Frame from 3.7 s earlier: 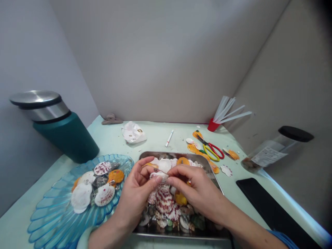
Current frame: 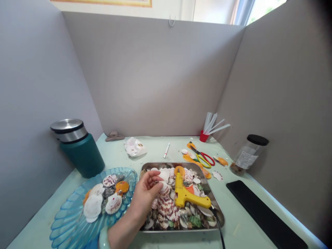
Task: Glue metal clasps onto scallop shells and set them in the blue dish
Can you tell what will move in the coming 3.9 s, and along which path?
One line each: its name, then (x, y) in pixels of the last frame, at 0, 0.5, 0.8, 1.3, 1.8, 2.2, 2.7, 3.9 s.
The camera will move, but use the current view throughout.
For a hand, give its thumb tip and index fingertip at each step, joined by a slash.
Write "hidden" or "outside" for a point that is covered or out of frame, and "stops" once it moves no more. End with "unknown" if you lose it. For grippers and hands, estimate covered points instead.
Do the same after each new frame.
red-speckled white scallop shell with metal clasp: (163, 188) (163, 188) (164, 189) (165, 189) (165, 191) (165, 193) (164, 188) (164, 197)
left hand: (165, 182)/(159, 174) (164, 182)/(160, 176) (165, 183)/(161, 176) (166, 182)/(161, 175) (165, 180)/(162, 177) (166, 181)/(162, 180) (164, 181)/(160, 176) (166, 182)/(162, 180)

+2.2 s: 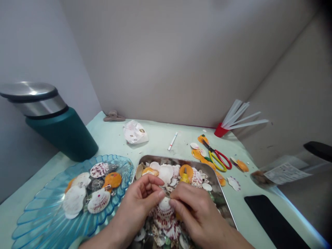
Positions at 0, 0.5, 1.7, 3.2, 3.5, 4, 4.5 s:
red-speckled white scallop shell with metal clasp: (165, 207) (165, 199) (164, 215) (169, 197) stops
left hand: (168, 191)/(163, 186) (166, 190)/(161, 180) (168, 194)/(164, 186) (174, 201)/(165, 173) stops
right hand: (174, 199)/(174, 212) (175, 198)/(173, 203) (174, 202)/(178, 216) (190, 159)/(189, 155) (189, 160)/(188, 156) (187, 158)/(186, 154) (189, 155)/(188, 152)

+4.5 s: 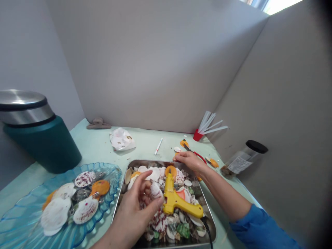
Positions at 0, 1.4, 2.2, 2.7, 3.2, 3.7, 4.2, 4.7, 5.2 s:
red-speckled white scallop shell with metal clasp: (156, 190) (156, 190) (155, 189) (154, 192) (154, 193) (153, 205) (153, 192) stops
left hand: (160, 195)/(153, 173) (160, 196)/(152, 173) (159, 194)/(151, 173) (156, 198)/(149, 171) (156, 194)/(152, 173) (156, 192)/(154, 181) (156, 189)/(151, 177) stops
right hand: (173, 157)/(172, 155) (166, 160)/(165, 158) (175, 155)/(173, 152) (165, 187)/(161, 196) (161, 190)/(165, 202) (160, 199)/(158, 209) (161, 191)/(160, 201) (160, 191)/(163, 203) (161, 190)/(169, 204)

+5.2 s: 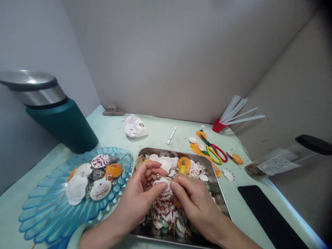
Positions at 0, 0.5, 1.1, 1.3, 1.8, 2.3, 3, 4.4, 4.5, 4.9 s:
red-speckled white scallop shell with metal clasp: (163, 186) (164, 187) (166, 186) (166, 188) (167, 188) (167, 184) (163, 184) (166, 182) (168, 182) (168, 186)
left hand: (166, 181)/(160, 168) (166, 180)/(161, 167) (164, 174)/(159, 166) (163, 174)/(157, 166) (164, 175)/(158, 171) (167, 181)/(162, 169) (167, 180)/(161, 167) (165, 177)/(161, 161) (166, 178)/(162, 161) (167, 179)/(168, 165)
right hand: (173, 182)/(181, 199) (173, 185)/(176, 199) (170, 184)/(178, 197) (172, 183)/(179, 197) (173, 181)/(181, 199) (178, 176)/(174, 180) (175, 181)/(173, 189) (174, 190)/(173, 194) (173, 190)/(174, 193) (176, 187)/(169, 189)

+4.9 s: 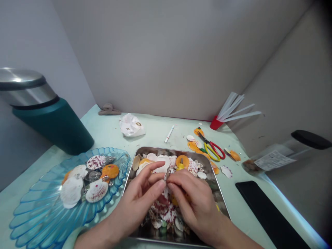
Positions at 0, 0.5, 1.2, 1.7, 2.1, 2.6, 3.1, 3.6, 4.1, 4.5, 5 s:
red-speckled white scallop shell with metal clasp: (165, 186) (163, 192) (165, 196) (163, 189) (162, 192) (162, 194) (162, 194) (161, 195) (161, 195) (162, 196) (162, 190)
left hand: (164, 179)/(165, 164) (158, 177)/(166, 166) (165, 184)/(165, 165) (162, 178)/(161, 163) (161, 175)/(169, 170) (163, 176)/(172, 211) (164, 176)/(174, 178) (165, 176)/(175, 183) (163, 176)/(172, 175) (164, 176)/(174, 176) (167, 178)/(168, 172)
right hand: (173, 186)/(167, 188) (172, 185)/(166, 178) (172, 187)/(165, 186) (173, 184)/(168, 178) (174, 186)/(167, 184) (173, 185)/(165, 182) (174, 185)/(170, 186) (173, 188)/(168, 187) (173, 186)/(172, 191) (173, 185)/(169, 193) (173, 184)/(172, 194)

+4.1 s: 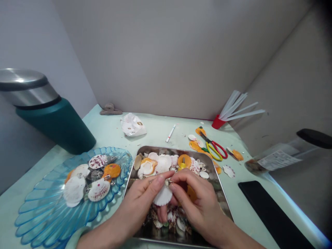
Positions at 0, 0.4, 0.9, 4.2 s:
left hand: (165, 176)/(174, 174) (165, 176)/(176, 175) (169, 178)/(169, 172) (120, 195)/(116, 173)
right hand: (174, 185)/(173, 191) (175, 185)/(171, 193) (174, 183)/(174, 194) (194, 224)/(182, 227)

